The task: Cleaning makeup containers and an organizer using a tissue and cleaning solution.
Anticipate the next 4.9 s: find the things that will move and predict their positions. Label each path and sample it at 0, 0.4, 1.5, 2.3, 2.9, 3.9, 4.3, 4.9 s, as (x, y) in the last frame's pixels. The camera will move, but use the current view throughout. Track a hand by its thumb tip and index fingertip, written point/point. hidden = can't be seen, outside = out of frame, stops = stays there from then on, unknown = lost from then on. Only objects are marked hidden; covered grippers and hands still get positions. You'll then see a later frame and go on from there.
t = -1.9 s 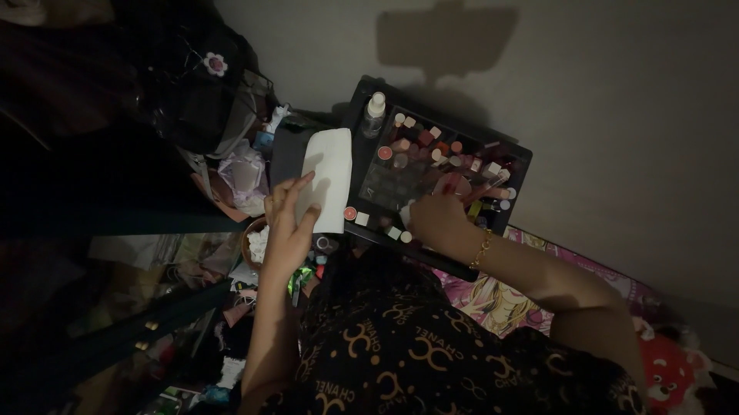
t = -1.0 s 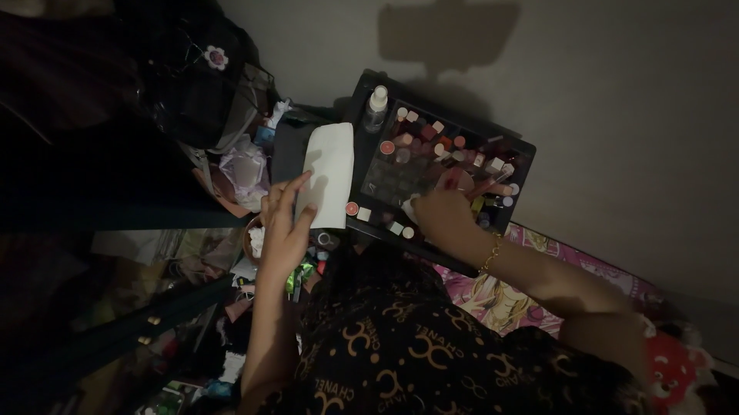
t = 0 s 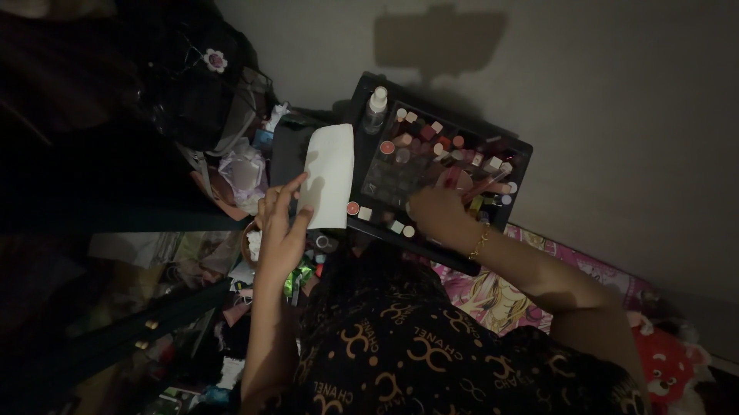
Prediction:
crumpled white tissue: (412, 199) (414, 194) (416, 186) (400, 193) (400, 198) (401, 196) stops
left hand: (309, 210)/(306, 179) (307, 211)/(304, 178) (361, 205)/(366, 183) (325, 207)/(328, 186) (322, 207)/(326, 185) (315, 207)/(319, 185) (313, 206)/(316, 184) (310, 208)/(310, 186)
right hand: (424, 217)/(425, 213) (430, 197)/(428, 194) (430, 184)/(424, 194) (418, 204)/(407, 195) (419, 213)/(425, 211) (421, 211)/(421, 210) (420, 209)/(421, 207) (423, 200)/(413, 196)

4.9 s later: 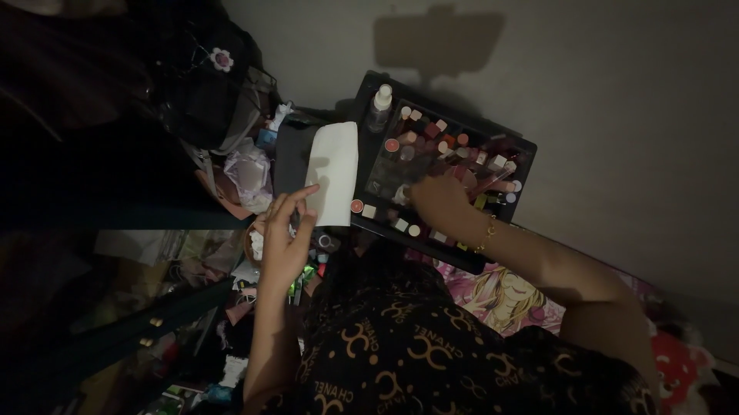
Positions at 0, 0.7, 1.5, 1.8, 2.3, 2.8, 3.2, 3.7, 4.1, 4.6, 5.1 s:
crumpled white tissue: (402, 194) (388, 190) (384, 198) (389, 195) (391, 195) (391, 196) (392, 195) (390, 195) (393, 194) (392, 195) (393, 183)
right hand: (427, 203)/(417, 198) (403, 208)/(400, 197) (404, 196)/(392, 190) (409, 203)/(404, 199) (409, 210)/(411, 204) (411, 212)/(406, 203) (411, 208)/(399, 199) (410, 208)/(406, 202) (412, 206)/(405, 197) (415, 200)/(396, 191) (420, 188)/(404, 176)

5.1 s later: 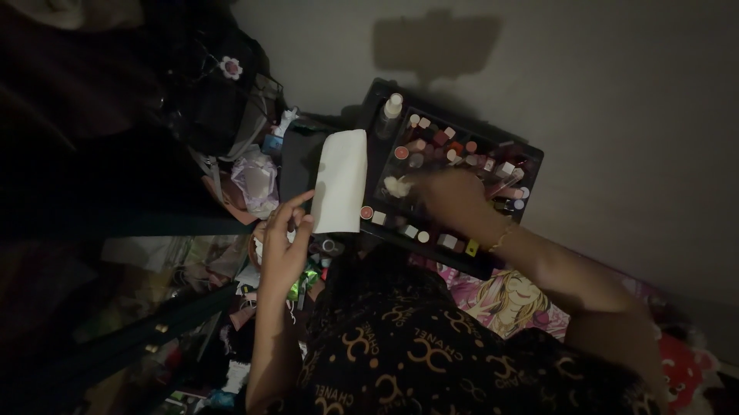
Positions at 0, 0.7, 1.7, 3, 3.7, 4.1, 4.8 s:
crumpled white tissue: (397, 187) (371, 215) (262, 239) hidden hidden hidden hidden
left hand: (312, 216)/(311, 194) (276, 233)/(272, 209) (158, 346)/(156, 323) (306, 228)/(306, 220) (321, 208)/(313, 210) (315, 207)/(309, 208) (322, 218)/(325, 222)
right hand: (424, 191)/(408, 180) (381, 212)/(370, 212) (267, 234)/(267, 236) (346, 255)/(363, 262) (387, 253)/(396, 260) (377, 253)/(387, 254) (320, 239)/(326, 225)

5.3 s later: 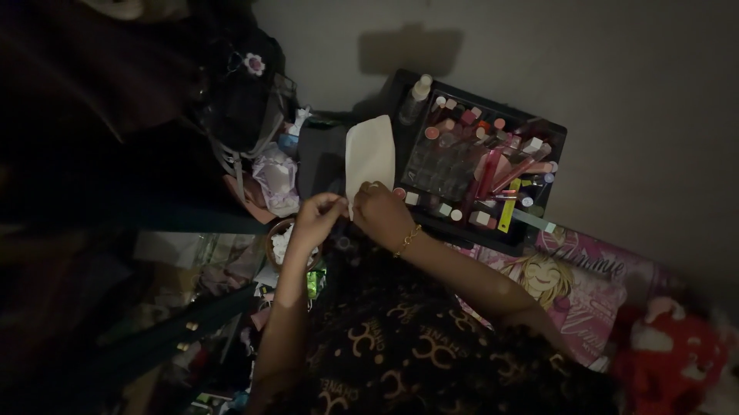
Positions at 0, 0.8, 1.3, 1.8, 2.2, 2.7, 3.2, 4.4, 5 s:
white tissue sheet: (369, 156) (370, 157) (396, 158) (428, 142) (436, 116) (377, 127) (376, 160) (388, 187) (386, 188)
left hand: (343, 202)/(348, 206) (339, 194)/(349, 196) (365, 204)/(371, 192) (359, 194)/(354, 188) (353, 199)/(330, 182) (397, 176)/(389, 146) (373, 182)/(369, 165) (353, 192)/(350, 173) (353, 195)/(352, 174)
right hand: (355, 212)/(360, 208) (360, 211)/(363, 207) (435, 151)/(438, 147) (487, 138)/(487, 132) (505, 118)/(502, 109) (414, 149)/(414, 139) (414, 177)/(394, 173) (419, 197)/(422, 200) (411, 189)/(414, 190)

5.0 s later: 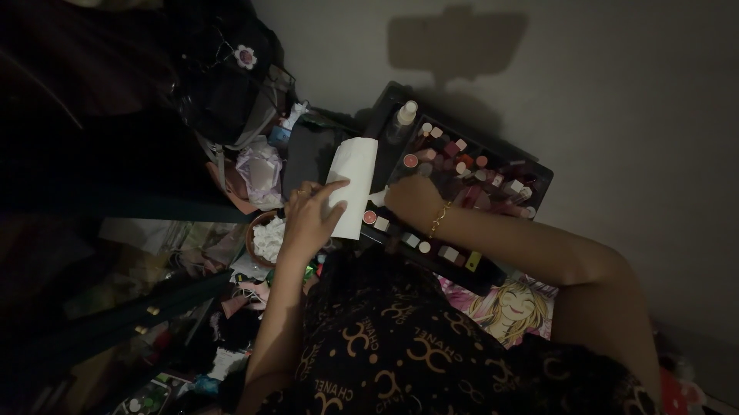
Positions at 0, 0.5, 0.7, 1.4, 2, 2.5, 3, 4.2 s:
white tissue sheet: (378, 198) (376, 193) (378, 197) (377, 198) (430, 194) (448, 180) (446, 187) (438, 197)
right hand: (402, 202)/(405, 203) (398, 200)/(401, 200) (399, 202)/(400, 200) (401, 203)/(404, 204) (455, 223)/(452, 210) (467, 203)/(465, 197) (461, 207)/(453, 198) (431, 214)/(450, 218)

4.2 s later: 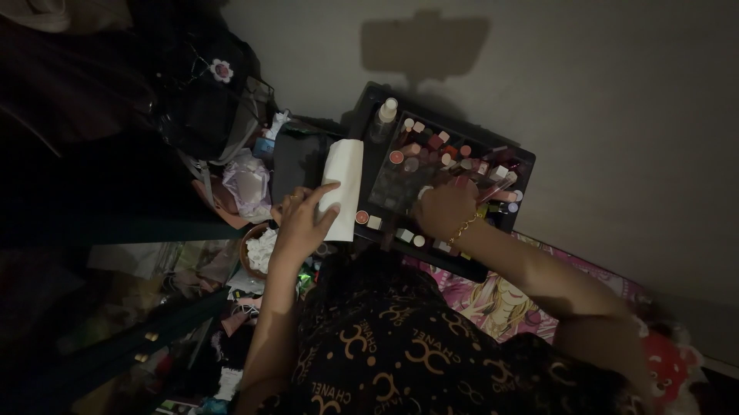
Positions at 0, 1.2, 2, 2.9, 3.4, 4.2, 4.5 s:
white tissue sheet: (424, 193) (423, 190) (421, 196) (410, 185) (410, 186) (411, 189) (407, 192)
right hand: (418, 210)/(437, 212) (437, 209)/(441, 211) (432, 213)/(433, 207) (422, 196)/(425, 196) (421, 192)/(417, 183) (416, 211)/(420, 198) (419, 208)/(422, 204)

